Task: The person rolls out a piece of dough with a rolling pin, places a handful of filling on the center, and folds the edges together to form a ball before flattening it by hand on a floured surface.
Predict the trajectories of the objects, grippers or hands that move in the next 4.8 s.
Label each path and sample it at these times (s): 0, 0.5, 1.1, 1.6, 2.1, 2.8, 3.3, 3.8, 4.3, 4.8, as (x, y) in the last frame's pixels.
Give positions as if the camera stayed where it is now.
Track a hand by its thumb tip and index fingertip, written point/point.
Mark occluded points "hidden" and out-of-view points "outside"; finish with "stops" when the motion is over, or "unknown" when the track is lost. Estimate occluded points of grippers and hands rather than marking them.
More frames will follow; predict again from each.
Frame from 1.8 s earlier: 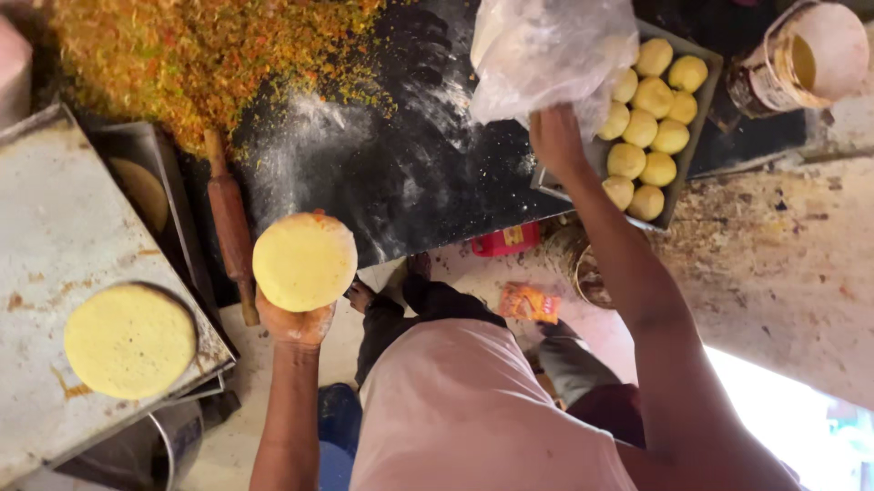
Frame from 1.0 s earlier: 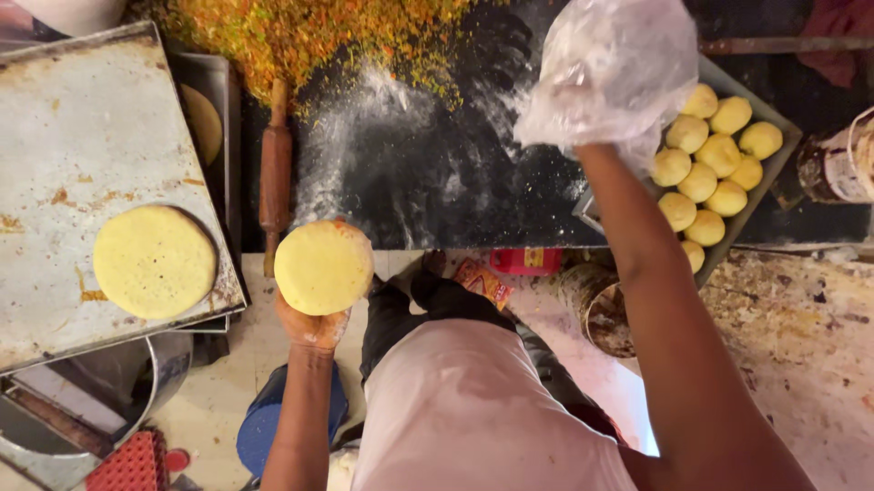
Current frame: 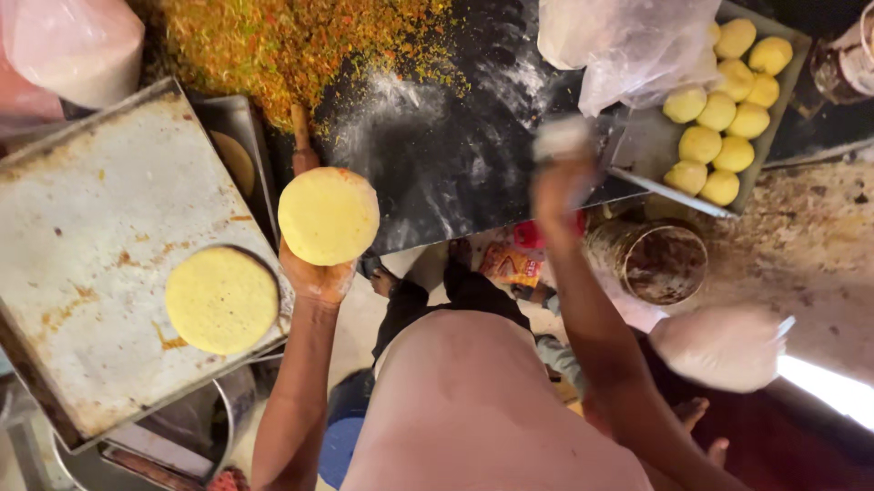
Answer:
yellow stuffed dough disc: (329, 215) (335, 219) (420, 194) (422, 188) (428, 191) (405, 185) stops
left hand: (292, 214)/(316, 187) (304, 211)/(332, 188) (370, 179)/(400, 171) (334, 196)/(349, 175) (390, 231)/(401, 212) (354, 227)/(371, 206) (331, 195)/(367, 176) (351, 216)/(374, 198) (327, 185)/(364, 166) (327, 203)/(363, 183)
right hand: (530, 172)/(526, 160) (444, 170)/(446, 145) (432, 190)/(434, 163) (424, 149)/(424, 105) (411, 158)/(405, 125) (397, 144)/(383, 114) (386, 136)/(389, 85) (409, 144)/(410, 110) (405, 129)/(400, 76) (366, 128)/(377, 86)

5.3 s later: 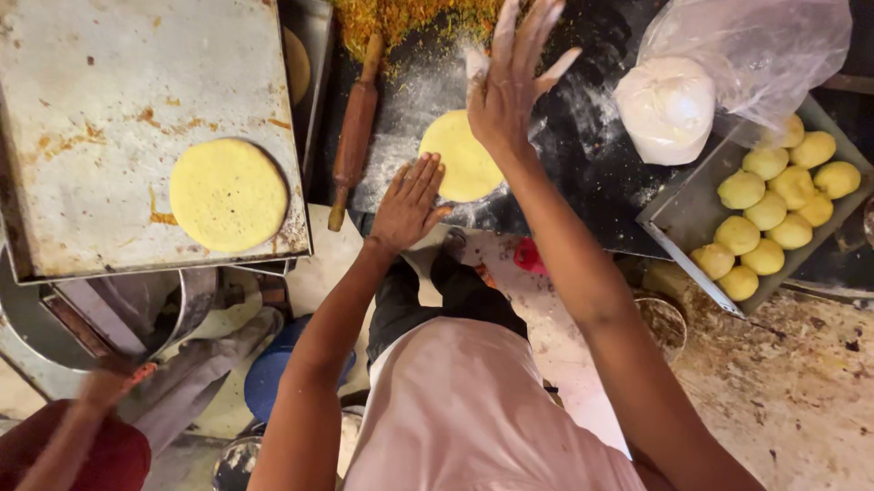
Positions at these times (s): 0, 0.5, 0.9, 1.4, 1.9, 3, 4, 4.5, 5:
left hand: (449, 209)/(440, 164) (434, 193)/(418, 177) (405, 171)/(414, 158) (465, 223)/(453, 188) (400, 161)/(409, 155) (386, 161)/(413, 159) (449, 223)/(446, 196) (443, 225)/(441, 200) (417, 220)/(403, 199)
right hand: (474, 71)/(500, 24) (479, 133)/(479, 108) (465, 106)/(478, 54) (465, 120)/(472, 80) (490, 108)/(535, 55) (439, 133)/(458, 94) (416, 140)/(427, 91) (435, 106)/(446, 58) (401, 158)/(401, 112)

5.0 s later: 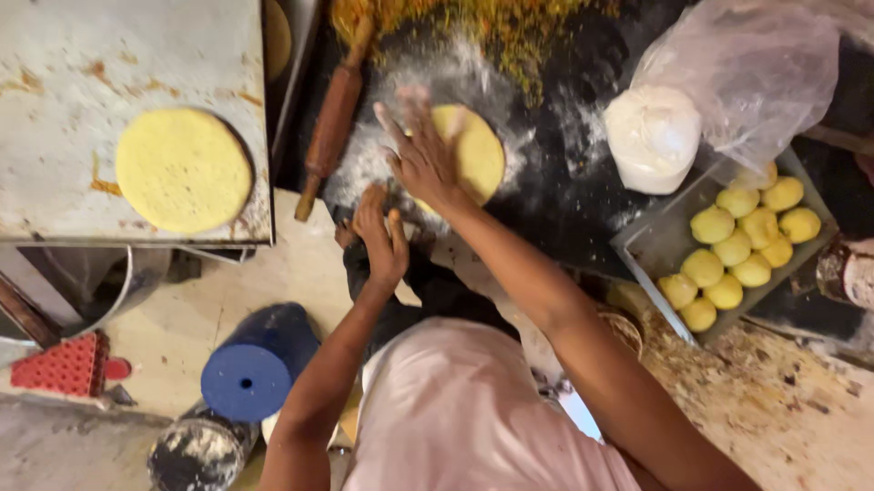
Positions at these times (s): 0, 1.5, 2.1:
yellow stuffed dough disc: (453, 160) (444, 158) (376, 237)
left hand: (399, 213)/(387, 190) (385, 229)/(356, 219) (358, 252)/(364, 236)
right hand: (389, 147)/(395, 100) (470, 135)/(479, 121) (387, 215)/(374, 199)

